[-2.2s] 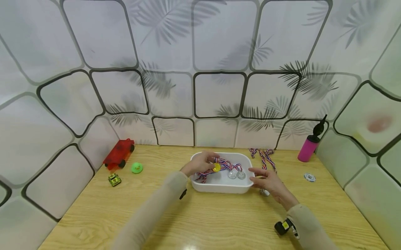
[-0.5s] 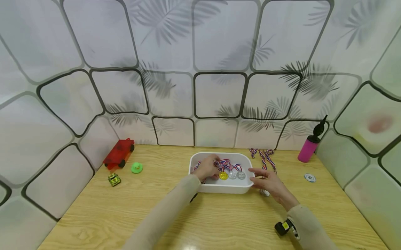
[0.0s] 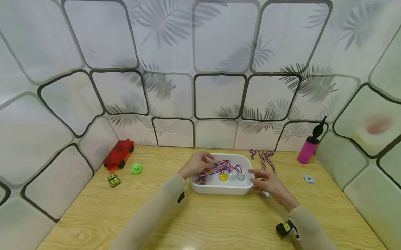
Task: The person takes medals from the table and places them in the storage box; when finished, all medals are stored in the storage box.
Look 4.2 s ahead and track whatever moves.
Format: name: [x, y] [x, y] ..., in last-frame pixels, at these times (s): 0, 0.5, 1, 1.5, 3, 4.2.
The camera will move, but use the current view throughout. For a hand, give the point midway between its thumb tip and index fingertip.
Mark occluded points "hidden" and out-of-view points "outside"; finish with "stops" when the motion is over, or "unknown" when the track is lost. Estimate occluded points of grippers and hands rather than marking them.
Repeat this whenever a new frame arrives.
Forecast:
silver medal with striped ribbon: [264, 193] [264, 193] [264, 193] [264, 193] [264, 190] [265, 153]
left hand: [213, 163] [200, 161] [192, 167] [192, 170] stops
right hand: [250, 174] [261, 176] [266, 183] [264, 190] [261, 187] [265, 143]

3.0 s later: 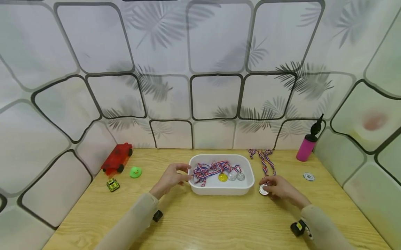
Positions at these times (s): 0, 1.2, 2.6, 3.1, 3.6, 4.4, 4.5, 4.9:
silver medal with striped ribbon: [264, 190] [263, 152] [254, 141] [249, 148] [239, 154] [219, 152] [217, 152] [211, 156]
right hand: [261, 186] [263, 142] [254, 129] [248, 137] [237, 144] [219, 146] [218, 146] [211, 151]

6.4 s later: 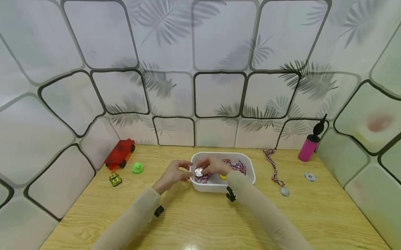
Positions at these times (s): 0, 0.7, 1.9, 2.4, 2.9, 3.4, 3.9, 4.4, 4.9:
right hand: [199, 171] [199, 170] [229, 158] [249, 163] [269, 171] [281, 180] [282, 189] [281, 190] [278, 187]

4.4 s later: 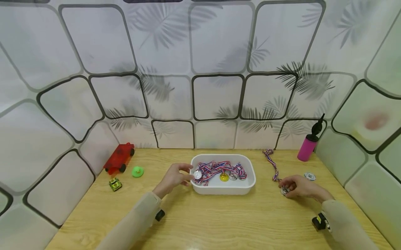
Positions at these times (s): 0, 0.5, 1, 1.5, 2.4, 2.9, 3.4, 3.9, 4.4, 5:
silver medal with striped ribbon: [284, 191] [281, 190] [275, 179] [274, 158] [274, 138] [272, 135] [260, 138] [251, 150] [238, 159] [225, 160]
right hand: [281, 191] [278, 188] [273, 175] [273, 151] [275, 130] [272, 125] [258, 128] [248, 142] [235, 150] [222, 153]

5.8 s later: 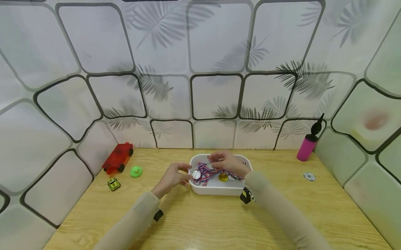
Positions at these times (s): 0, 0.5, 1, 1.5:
silver medal with striped ribbon: [211, 165] [209, 170] [210, 174] [210, 175]
right hand: [210, 161] [209, 167] [210, 172] [211, 172]

